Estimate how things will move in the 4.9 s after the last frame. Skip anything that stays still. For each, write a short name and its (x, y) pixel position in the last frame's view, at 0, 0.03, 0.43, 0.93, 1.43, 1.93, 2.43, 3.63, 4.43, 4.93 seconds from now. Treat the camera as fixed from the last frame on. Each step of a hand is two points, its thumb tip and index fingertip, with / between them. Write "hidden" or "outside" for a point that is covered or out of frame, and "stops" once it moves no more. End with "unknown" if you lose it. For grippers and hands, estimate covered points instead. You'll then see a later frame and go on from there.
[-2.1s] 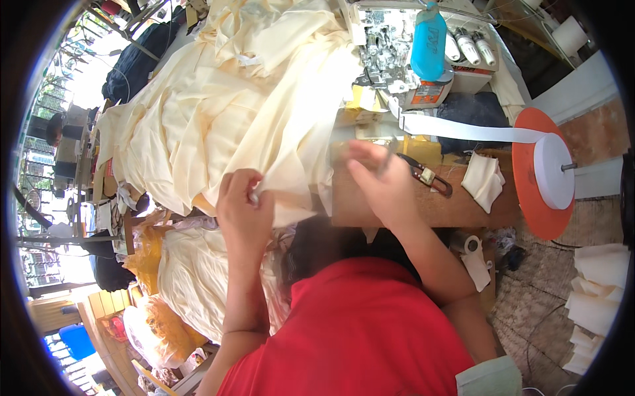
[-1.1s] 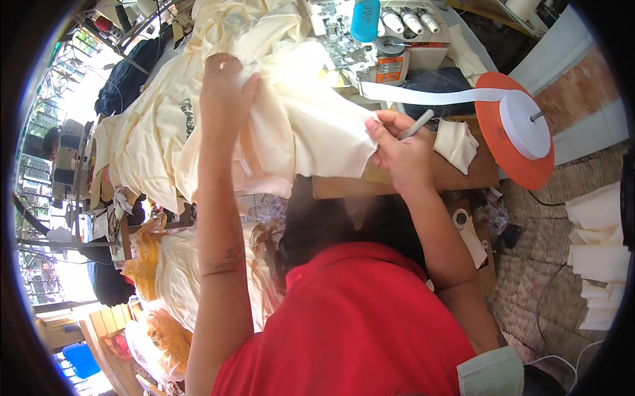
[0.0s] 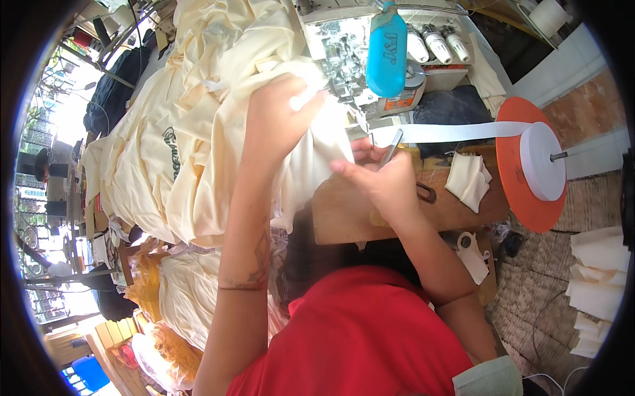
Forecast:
cream T-shirt: (298, 153) (298, 153) (300, 152) (299, 152) (293, 168) (286, 171) (269, 166) (263, 155) (257, 133) (268, 140)
metal tweezers: (391, 149) (390, 150) (394, 163) (403, 167) (407, 178) (391, 162) (461, 169) (459, 170) hidden hidden
left hand: (322, 99)/(295, 104) (322, 101)/(296, 104) (325, 106)/(301, 104) (325, 94)/(303, 98) (299, 116)/(313, 137) (323, 114)/(316, 104) (340, 115)/(332, 103) (371, 104)/(357, 81) (368, 89)/(355, 69) (381, 101)/(368, 78)
right hand: (341, 155)/(349, 151) (340, 155)/(348, 151) (351, 166)/(350, 174) (356, 173)/(363, 167) (372, 180)/(378, 190) (370, 154)/(357, 170) (474, 150)/(458, 159) (461, 177)/(459, 155) (479, 207)/(479, 192) (493, 199)/(491, 184)

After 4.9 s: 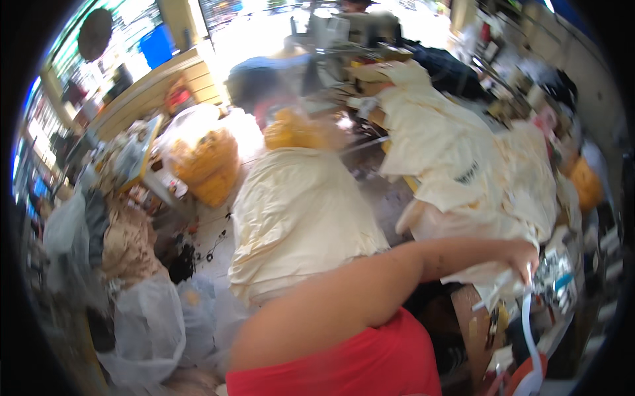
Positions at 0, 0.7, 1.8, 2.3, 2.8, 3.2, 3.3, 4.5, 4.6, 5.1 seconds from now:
cream T-shirt: (476, 233) (471, 245) (470, 253) (470, 253) (469, 253) (483, 251) (487, 236) (477, 230) (478, 228) (481, 222)
metal tweezers: hidden (535, 317) (535, 310) (532, 307) (529, 306) hidden hidden (509, 304) (511, 302) (514, 301)
left hand: (523, 287)/(528, 275) (520, 271)/(521, 265) (519, 261)/(519, 257) (522, 261)/(520, 255) (522, 261)/(519, 253) (523, 245)/(532, 240) (500, 270)/(513, 262) (495, 285)/(512, 282) (500, 284)/(516, 277) (508, 273)/(519, 274)
right hand: (505, 370)/(510, 365) (534, 307)/(537, 306) (533, 293)/(534, 294) (531, 288)/(533, 289) (531, 287)/(532, 288) (507, 317)/(511, 316) (497, 300)/(499, 301) (503, 290)/(498, 291) (505, 288)/(499, 289) (507, 284)/(501, 288)

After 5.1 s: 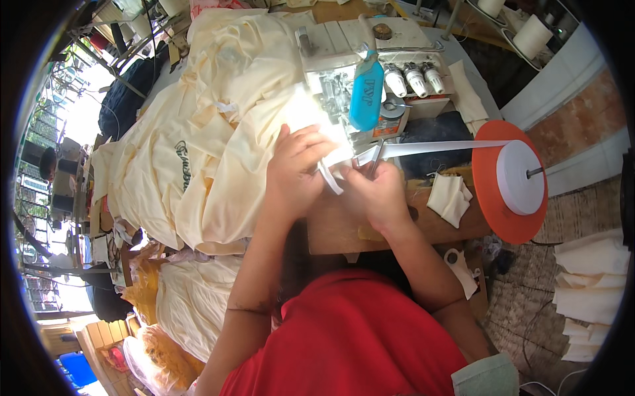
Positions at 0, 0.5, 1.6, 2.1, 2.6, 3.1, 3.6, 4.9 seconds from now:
cream T-shirt: (253, 158) (247, 152) (243, 163) (253, 164) (248, 183) (239, 168) (237, 161) (288, 202)
metal tweezers: (377, 159) (375, 163) (383, 214) (383, 208) (383, 203) (383, 197) (304, 195) (356, 216)
brown-handled thread snips: (381, 195) (381, 195) (376, 209) (364, 234) (276, 226) (382, 190) (389, 198) (389, 198)
left hand: (326, 162)/(334, 147) (313, 144)/(324, 133) (297, 120)/(291, 101) (265, 203)/(263, 186) (282, 235)/(287, 240) (140, 178)/(144, 162) (220, 212)/(232, 218) (305, 302)/(272, 242)
right hand: (344, 166)/(345, 172) (344, 156)/(347, 166) (388, 214)/(394, 205) (367, 231)/(365, 221) (290, 227)/(298, 225) (380, 189)/(390, 178) (289, 181)/(277, 187) (329, 243)/(316, 223)

